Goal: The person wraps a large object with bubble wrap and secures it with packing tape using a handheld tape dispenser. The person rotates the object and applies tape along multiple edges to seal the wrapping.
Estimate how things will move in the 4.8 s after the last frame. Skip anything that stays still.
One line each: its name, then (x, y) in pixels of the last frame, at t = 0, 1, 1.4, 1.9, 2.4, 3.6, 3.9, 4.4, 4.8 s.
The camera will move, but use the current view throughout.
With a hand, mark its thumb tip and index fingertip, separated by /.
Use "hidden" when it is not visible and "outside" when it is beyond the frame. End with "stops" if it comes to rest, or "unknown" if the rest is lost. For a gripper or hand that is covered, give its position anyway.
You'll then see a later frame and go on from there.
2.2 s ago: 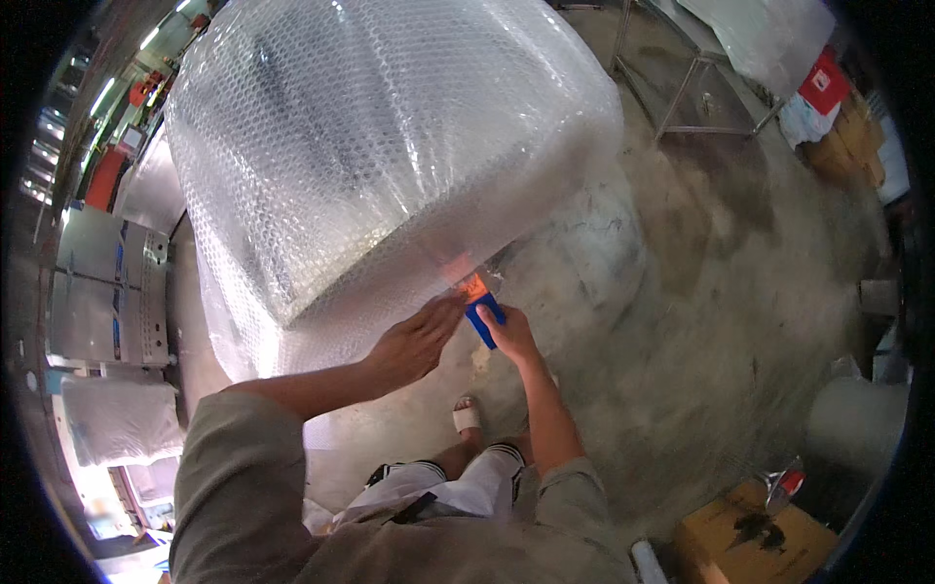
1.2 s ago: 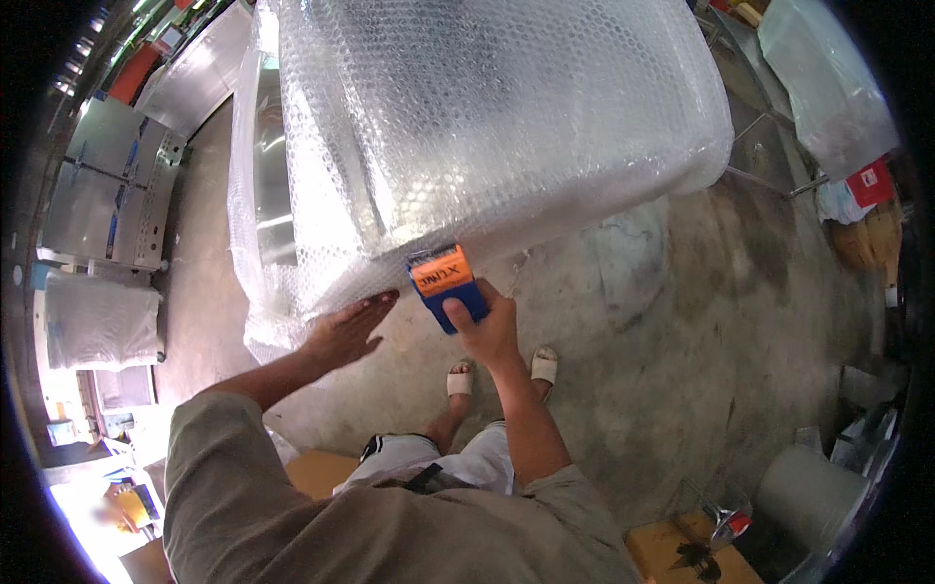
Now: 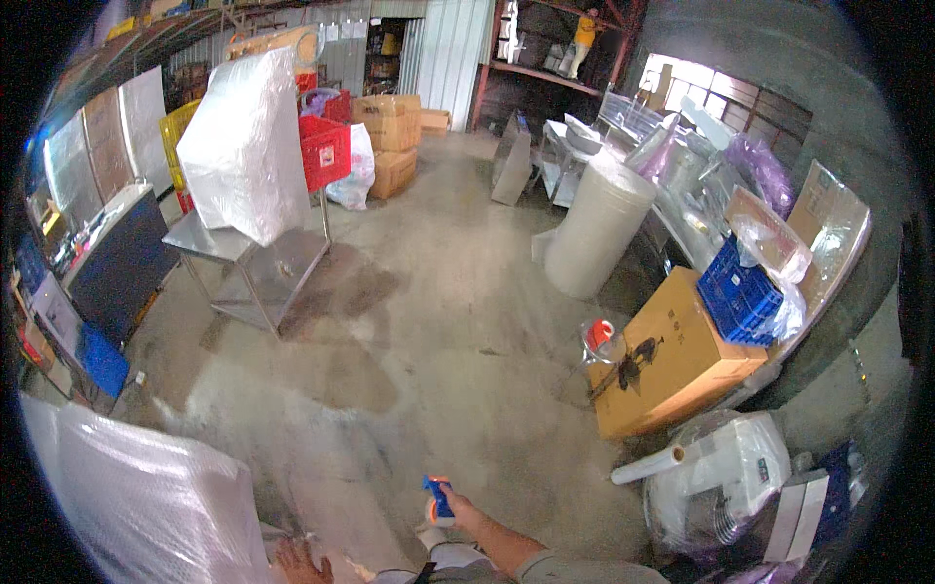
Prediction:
blue and orange tape dispenser: (438, 499) (321, 417) (315, 371) (253, 355) (223, 310) hidden hidden hidden hidden
right hand: (435, 486)/(431, 496) (309, 405)/(325, 419) (302, 356)/(309, 373) (242, 348)/(252, 358) (205, 313)/(221, 315) unknown

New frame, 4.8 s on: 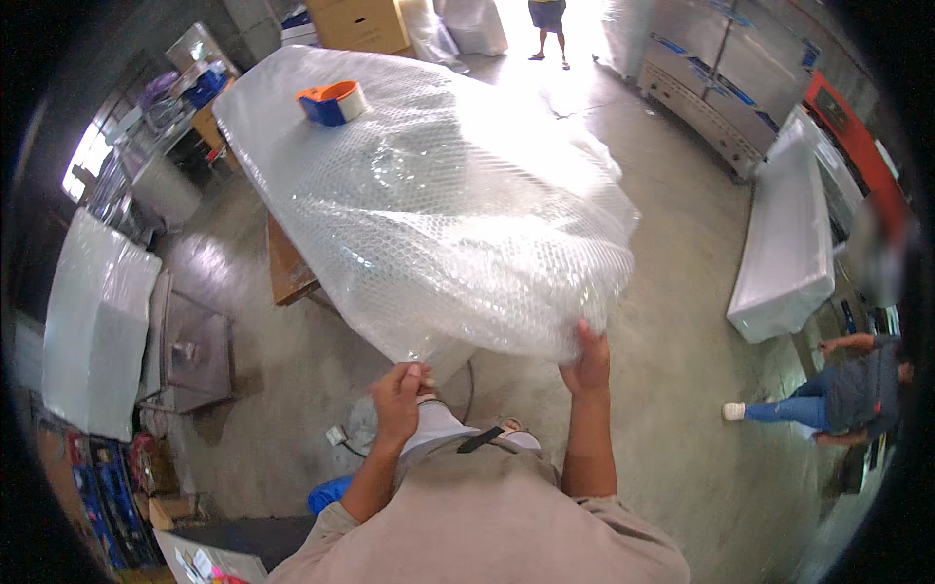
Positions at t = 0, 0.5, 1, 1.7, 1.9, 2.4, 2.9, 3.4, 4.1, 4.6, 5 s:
large bubble wrap sheet: (438, 204) (428, 225) (440, 207) (454, 213) (439, 206) (456, 225) (448, 232) (446, 229) (433, 222) (424, 217) (423, 204)
left hand: (417, 372)/(423, 368) (456, 378)/(445, 378) (430, 356)/(418, 346) (421, 357)/(408, 368) (435, 363)/(418, 372) (462, 373)/(462, 359) (477, 376)/(471, 383) (439, 395)/(424, 395) (412, 389)/(409, 389) (428, 398)/(441, 404) (437, 396)/(445, 394)
right hand: (583, 328)/(575, 300) (500, 385)/(503, 371) (591, 319)/(550, 323) (604, 218)/(600, 218) (581, 220)/(570, 229) (614, 202)/(596, 204) (600, 227)/(590, 230) (601, 239)/(601, 239) (600, 249)/(591, 260) (590, 220)/(577, 228) (591, 223)/(578, 231)

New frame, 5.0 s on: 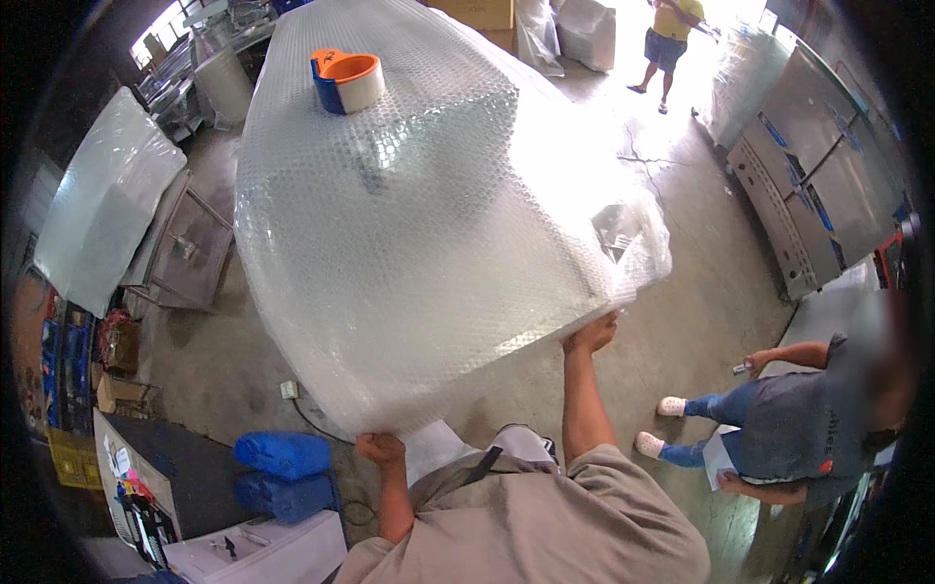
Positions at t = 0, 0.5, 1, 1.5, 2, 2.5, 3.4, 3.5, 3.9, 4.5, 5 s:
blue and orange tape dispenser: (346, 82) (346, 82) (333, 76) (442, 444) (411, 414) (405, 398) (464, 394) (454, 391) (462, 404) (519, 358) (473, 376)
large bubble wrap sheet: (431, 219) (406, 206) (411, 195) (402, 260) (410, 280) (434, 255) (482, 272) (485, 274) (475, 222) (486, 260) (464, 186)
left hand: (370, 427)/(381, 425) (397, 428)/(382, 426) (383, 400)/(361, 371) (373, 417)/(357, 381) (350, 409)/(328, 370) (355, 399)/(395, 386) (502, 349)/(528, 332) (465, 368)/(501, 356) (426, 382)/(435, 364) (580, 315)/(606, 283) (480, 344)/(494, 333)
right hand: (615, 310)/(598, 309) (648, 305)/(646, 311) (316, 114)/(345, 104) (427, 464)/(445, 445) (407, 425)/(419, 407) (403, 406)/(410, 406) (462, 402)/(465, 389) (462, 401)/(461, 392) (473, 407)/(461, 416) (531, 368)/(523, 370) (488, 368)/(480, 383)

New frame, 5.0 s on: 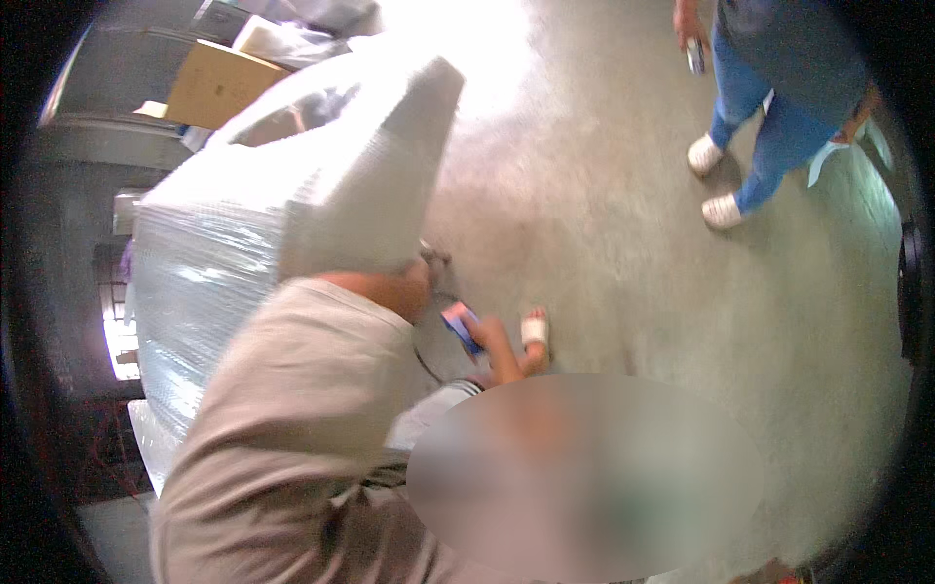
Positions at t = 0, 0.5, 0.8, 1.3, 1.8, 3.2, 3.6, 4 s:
blue and orange tape dispenser: (465, 328) (134, 261) (140, 275) (137, 287) stops
large bubble wrap sheet: (292, 219) (218, 262) (218, 262) (300, 268) (226, 159) (200, 312) (189, 317) (178, 294)
left hand: (410, 308)/(419, 285) (290, 376)/(289, 349) (236, 318)/(219, 316) (219, 149)/(211, 149) (159, 58)/(135, 86) (185, 464)/(175, 449) (179, 432)/(173, 420) (162, 379)/(160, 369)
right hand: (457, 314)/(478, 328) (134, 273)/(133, 262) (142, 254)/(132, 237) (431, 43)/(437, 57) (232, 147)/(194, 166) (120, 294)/(120, 283) (125, 315)/(127, 296) (111, 284)/(132, 269)

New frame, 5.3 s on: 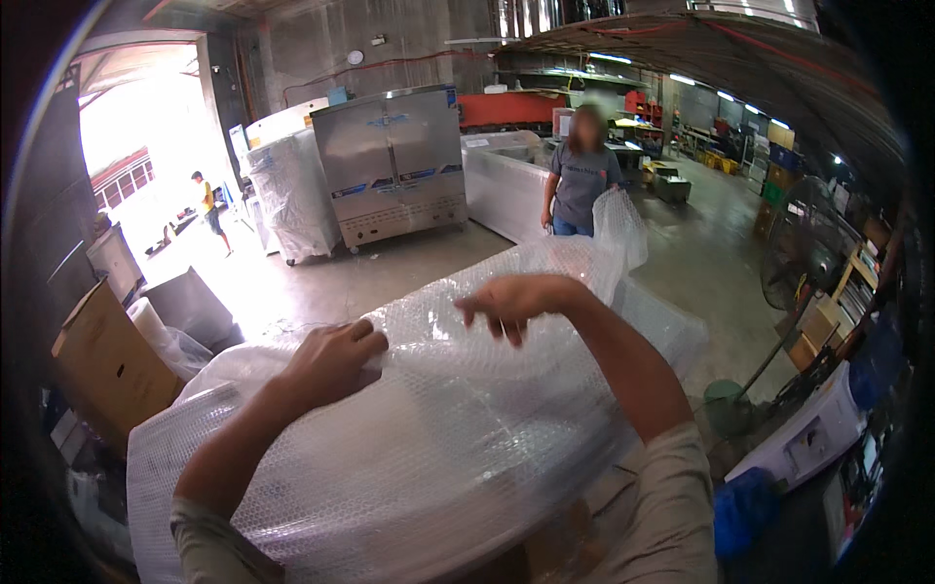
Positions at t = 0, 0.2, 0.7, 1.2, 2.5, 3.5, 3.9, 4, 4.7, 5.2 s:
blue and orange tape dispenser: hidden hidden hidden hidden hidden hidden (565, 278) (560, 274) (662, 340) (525, 574)
large bubble wrap sheet: (416, 423) (367, 435) (302, 476) (278, 489) (268, 498) (387, 450) (518, 410) (528, 391) (536, 420) (371, 492)
left hand: (379, 371)/(378, 348) (396, 452)/(400, 441) (205, 392)/(198, 361) (211, 432)/(216, 406) (112, 411)/(106, 395) (166, 522)/(148, 471) (446, 457)/(442, 388) (452, 447)/(450, 392) (440, 459)/(456, 441) (164, 482)/(159, 446)
right hand: (453, 300)/(476, 329) (310, 307)/(360, 315) (234, 407)/(222, 375) (243, 531)/(243, 501) (224, 531)/(199, 519) (644, 307)/(648, 301) (594, 280)/(579, 250) (591, 276)/(573, 245) (682, 373)/(689, 345) outside

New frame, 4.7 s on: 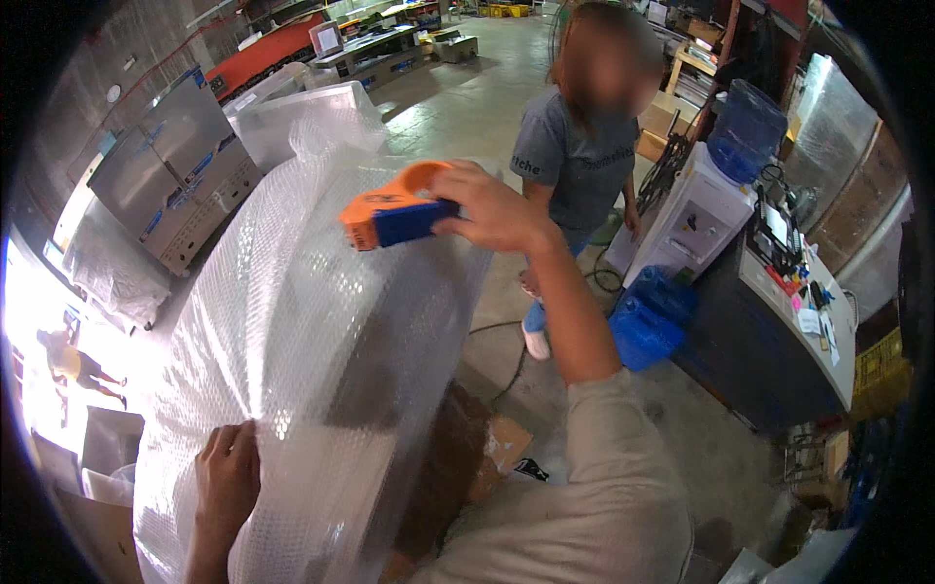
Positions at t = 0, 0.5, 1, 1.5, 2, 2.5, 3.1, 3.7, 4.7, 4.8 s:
blue and orange tape dispenser: (400, 212) (458, 482) (462, 472) (469, 468) (469, 468) (469, 468) (397, 580) (215, 557) outside outside
large bubble wrap sheet: (307, 365) (278, 492) outside outside outside (266, 583) outside outside outside outside
left hand: (249, 449)/(248, 428) outside/(157, 575) outside unknown
right hand: (437, 235)/(428, 202) (470, 508)/(474, 488) (465, 498)/(466, 475) outside/(202, 573) outside (386, 545)/(389, 531) outside (180, 561)/(204, 581) outside outside

